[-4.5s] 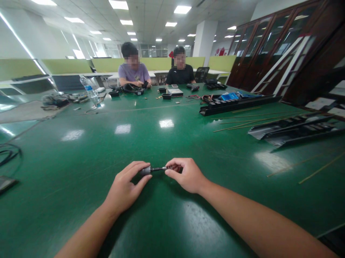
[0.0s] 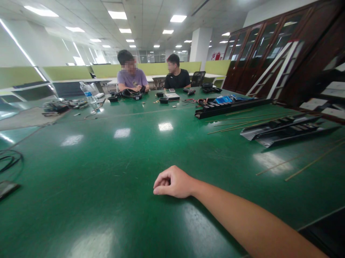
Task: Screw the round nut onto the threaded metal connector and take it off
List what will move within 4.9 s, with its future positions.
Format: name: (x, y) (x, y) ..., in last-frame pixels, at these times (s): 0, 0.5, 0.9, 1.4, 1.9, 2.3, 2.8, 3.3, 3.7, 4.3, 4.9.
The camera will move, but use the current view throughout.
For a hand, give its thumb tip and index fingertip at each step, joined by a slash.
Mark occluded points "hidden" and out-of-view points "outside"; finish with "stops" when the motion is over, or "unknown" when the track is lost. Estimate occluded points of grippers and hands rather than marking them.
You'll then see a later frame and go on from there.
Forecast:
right hand: (153, 196)/(153, 191) (154, 195)/(154, 191) (155, 192)/(154, 187) (163, 180)/(156, 169) (161, 184)/(156, 176) (160, 184)/(156, 178) (160, 184)/(156, 178) (160, 184)/(156, 178) (158, 183)/(156, 180) (158, 181)/(155, 181) (158, 182)/(157, 183)

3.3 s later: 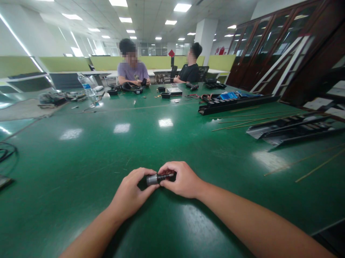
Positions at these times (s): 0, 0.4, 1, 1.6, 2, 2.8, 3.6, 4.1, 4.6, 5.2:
threaded metal connector: (156, 179) (156, 179) (156, 178) (156, 178) (156, 178) (154, 177) (153, 177) (151, 176) (151, 175) (149, 174)
left hand: (156, 184)/(155, 175) (156, 184)/(156, 175) (155, 183)/(155, 174) (155, 183)/(155, 174) (154, 183)/(155, 173) (153, 182)/(153, 173) (151, 182)/(151, 173) (150, 182)/(150, 171) (150, 181)/(149, 171) (148, 180)/(148, 169)
right hand: (163, 183)/(159, 177) (161, 182)/(159, 179) (160, 180)/(158, 179) (161, 181)/(159, 182) (161, 181)/(160, 182) (160, 180)/(161, 181) (162, 178)/(160, 178) (162, 177)/(161, 178) stops

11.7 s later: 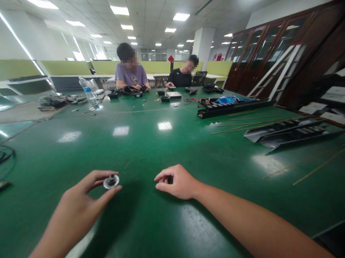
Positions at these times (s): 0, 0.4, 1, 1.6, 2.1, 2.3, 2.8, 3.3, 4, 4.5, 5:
threaded metal connector: (111, 181) (149, 174) (153, 179) stops
left hand: (127, 184)/(122, 173) (152, 179)/(151, 167) (152, 184)/(152, 175) stops
right hand: (158, 187)/(155, 183) (160, 182)/(157, 169) (163, 184)/(156, 173) (161, 183)/(155, 176) (161, 184)/(155, 179) (159, 184)/(155, 179) (159, 183)/(155, 181) (159, 185)/(157, 182) stops

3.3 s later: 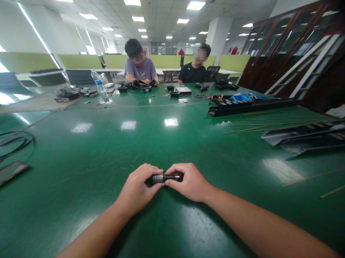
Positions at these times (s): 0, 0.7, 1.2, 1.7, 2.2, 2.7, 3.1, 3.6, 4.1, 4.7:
threaded metal connector: (163, 178) (162, 179) (162, 178) (161, 177) (161, 177) (160, 176) (159, 175) (158, 174) (156, 174) (155, 172)
left hand: (161, 182)/(163, 173) (161, 182)/(162, 174) (160, 182)/(162, 174) (161, 182)/(161, 173) (160, 181)/(161, 172) (159, 180)/(160, 171) (158, 180)/(159, 170) (157, 179)/(158, 170) (156, 178)/(157, 169) (154, 177)/(155, 168)
right hand: (168, 182)/(165, 180) (168, 182)/(166, 179) (167, 182)/(166, 180) (168, 180)/(166, 179) (168, 180)/(167, 178) (169, 179)/(167, 177) (169, 178)/(168, 177) (170, 177)/(169, 176) stops

